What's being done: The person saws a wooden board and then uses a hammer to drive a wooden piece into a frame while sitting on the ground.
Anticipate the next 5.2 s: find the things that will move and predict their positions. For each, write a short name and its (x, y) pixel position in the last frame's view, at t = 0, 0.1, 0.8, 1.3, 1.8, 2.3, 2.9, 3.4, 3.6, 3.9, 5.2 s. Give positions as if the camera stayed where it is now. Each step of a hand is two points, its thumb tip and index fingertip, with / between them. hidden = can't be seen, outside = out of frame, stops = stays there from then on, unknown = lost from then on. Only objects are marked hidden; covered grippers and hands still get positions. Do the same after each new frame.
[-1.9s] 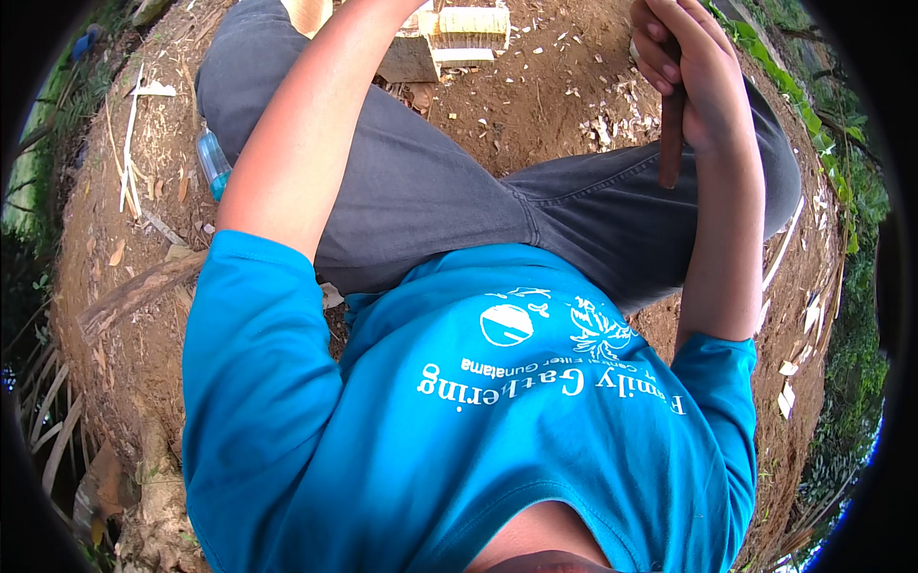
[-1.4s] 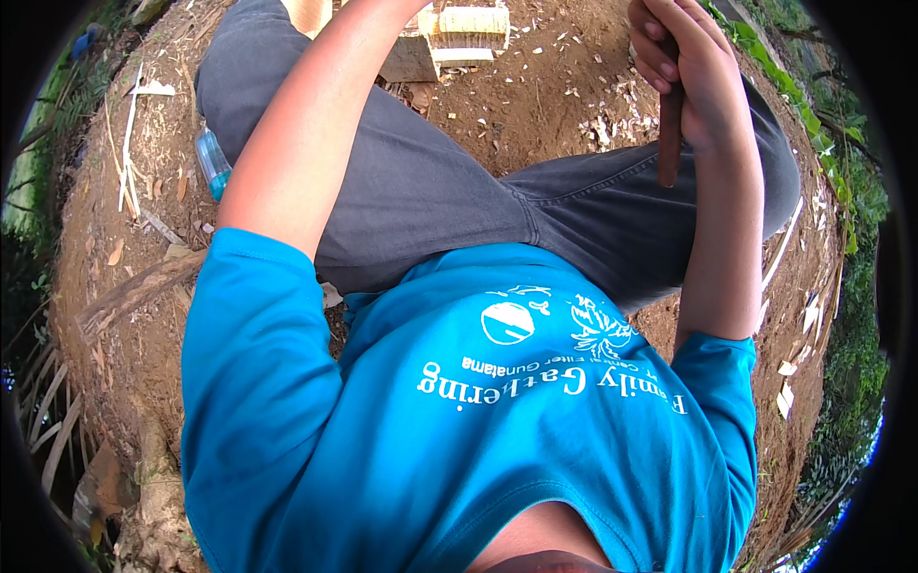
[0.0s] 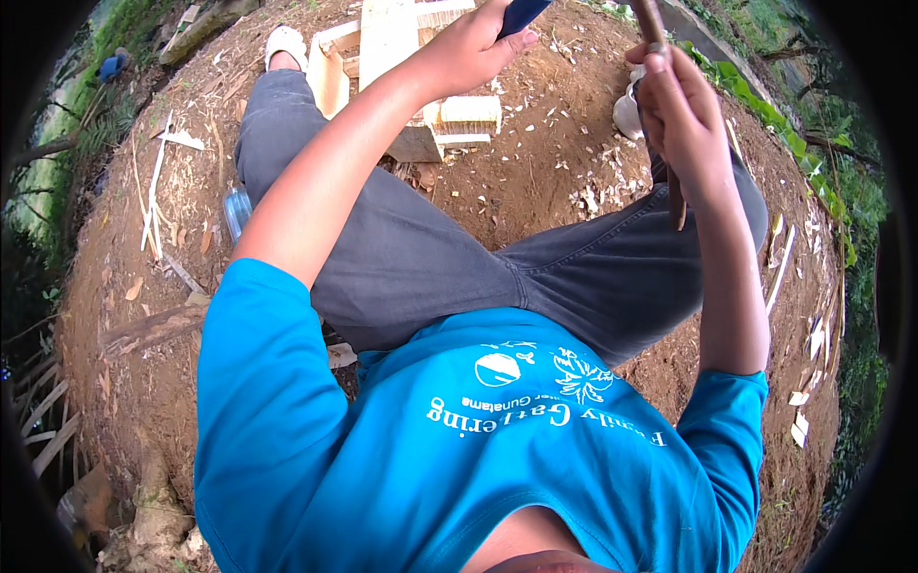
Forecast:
wooden-handled hammer: (660, 64) (678, 66) (690, 129) (662, 166) (660, 168) (661, 179) (664, 177) (673, 156) (668, 121) (663, 75) (692, 69)
blue-handled chisel: (519, 14) (534, 23) (538, 48) (554, 61) (568, 74) (580, 85) hidden hidden hidden (443, 76) hidden
left hand: (533, 31)/(523, 5) (537, 38)/(526, 18) (554, 51)/(548, 26) (561, 61)/(559, 37) (568, 72)/(560, 48) (566, 105)/(561, 87) outside/(513, 3) outside outside outside (526, 8)/outside
right hand: (652, 60)/(624, 59) (680, 55)/(652, 46) (697, 69)/(671, 64) (668, 77)/(655, 90) (681, 89)/(657, 85) (675, 87)/(659, 96) (678, 85)/(659, 86) (685, 65)/(667, 67) outside/(629, 5) outside outside

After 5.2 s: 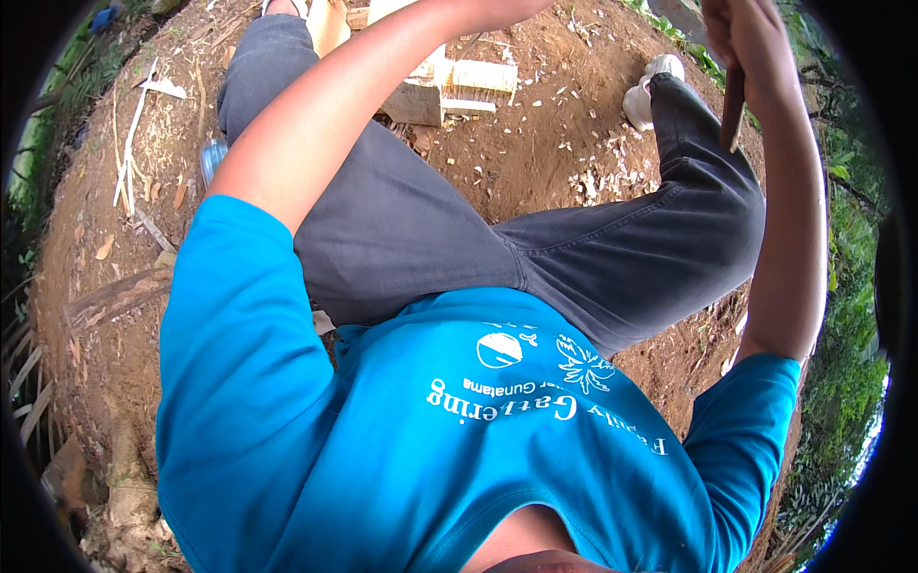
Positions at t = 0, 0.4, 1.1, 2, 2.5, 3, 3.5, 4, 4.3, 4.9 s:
wooden-handled hammer: (736, 83) (730, 95) (719, 97) (723, 130) (706, 140) (696, 143) (700, 136) (723, 155) (714, 165) (702, 178)
blue-handled chisel: hidden (472, 39) (483, 41) (492, 40) (461, 48) (460, 56) hidden hidden hidden hidden
left hand: outside outside (582, 9)/outside (598, 7)/outside outside outside outside outside outside (576, 13)/outside
right hand: outside outside/(694, 3) outside/(683, 15) (722, 23)/(709, 31) (707, 21)/(693, 30) outside outside outside/(687, 11) unknown

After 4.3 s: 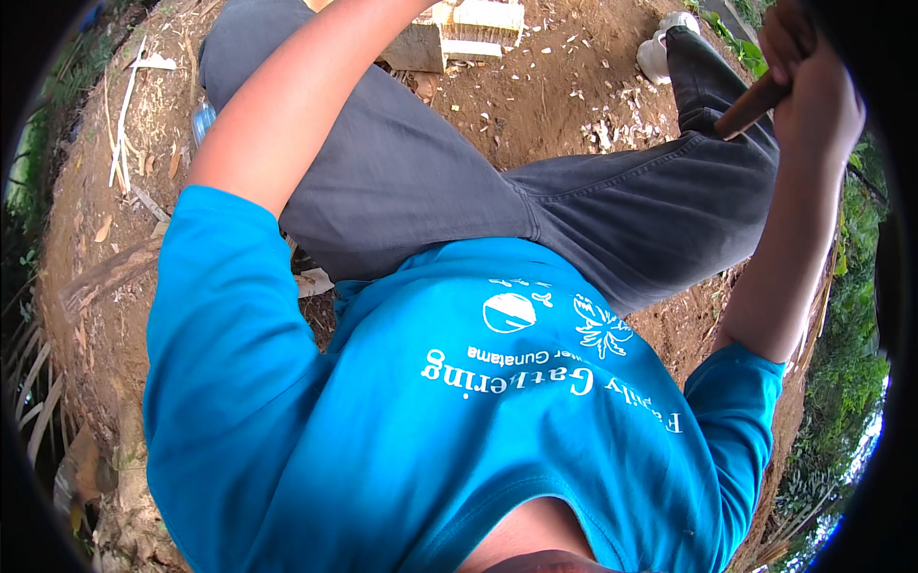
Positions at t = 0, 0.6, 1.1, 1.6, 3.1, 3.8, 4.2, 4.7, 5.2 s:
wooden-handled hammer: (746, 109) (730, 126) (734, 133) (725, 135) (701, 124) (685, 124) (695, 131) (698, 129) (717, 124)

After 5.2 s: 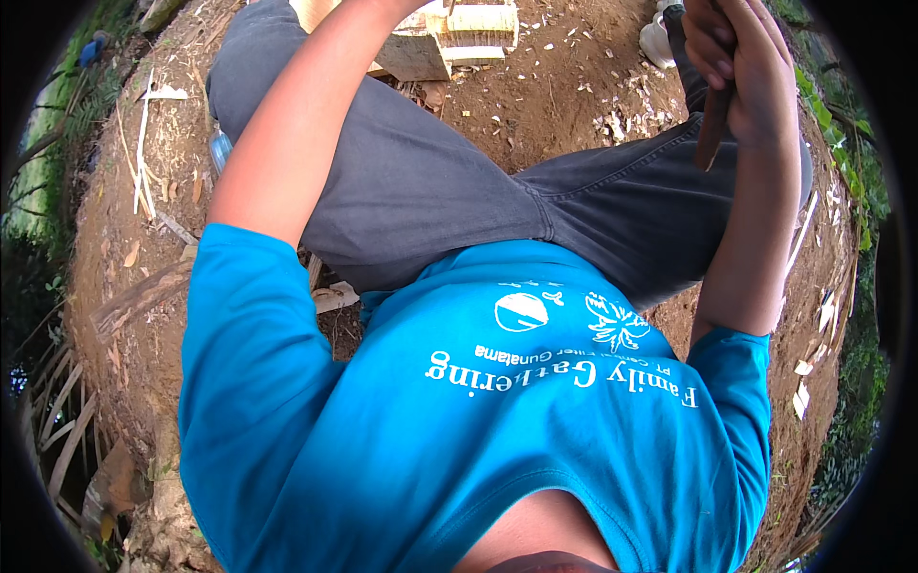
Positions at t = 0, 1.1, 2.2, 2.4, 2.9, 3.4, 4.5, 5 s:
wooden-handled hammer: (719, 103) (721, 105) (747, 80) (757, 89) (745, 103) (742, 114) (732, 97) (722, 101)
blue-handled chisel: hidden hidden outside hidden hidden hidden (459, 6) (456, 2)

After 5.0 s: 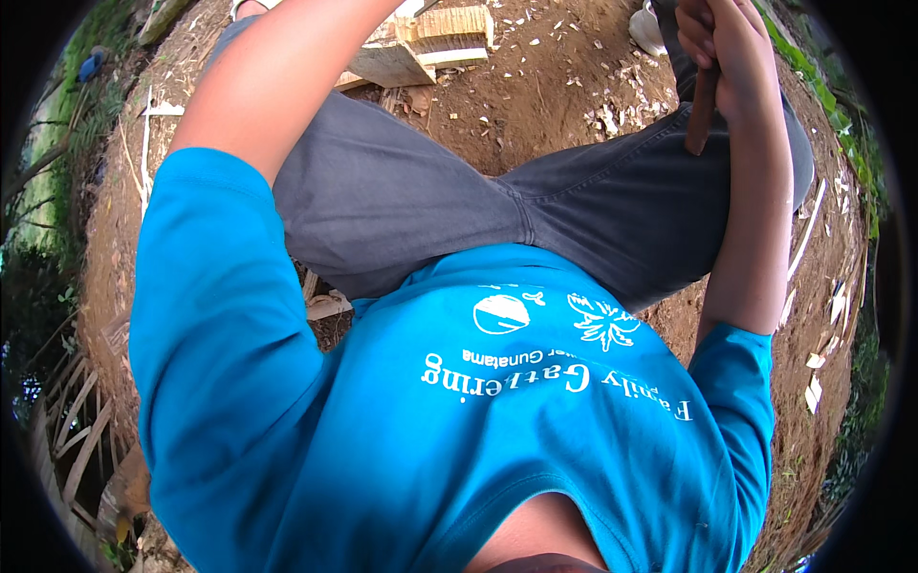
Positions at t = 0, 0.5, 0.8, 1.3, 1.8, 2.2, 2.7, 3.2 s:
wooden-handled hammer: (706, 86) (699, 90) (693, 90) (692, 99) (712, 86) (727, 103) (735, 101) (709, 117)

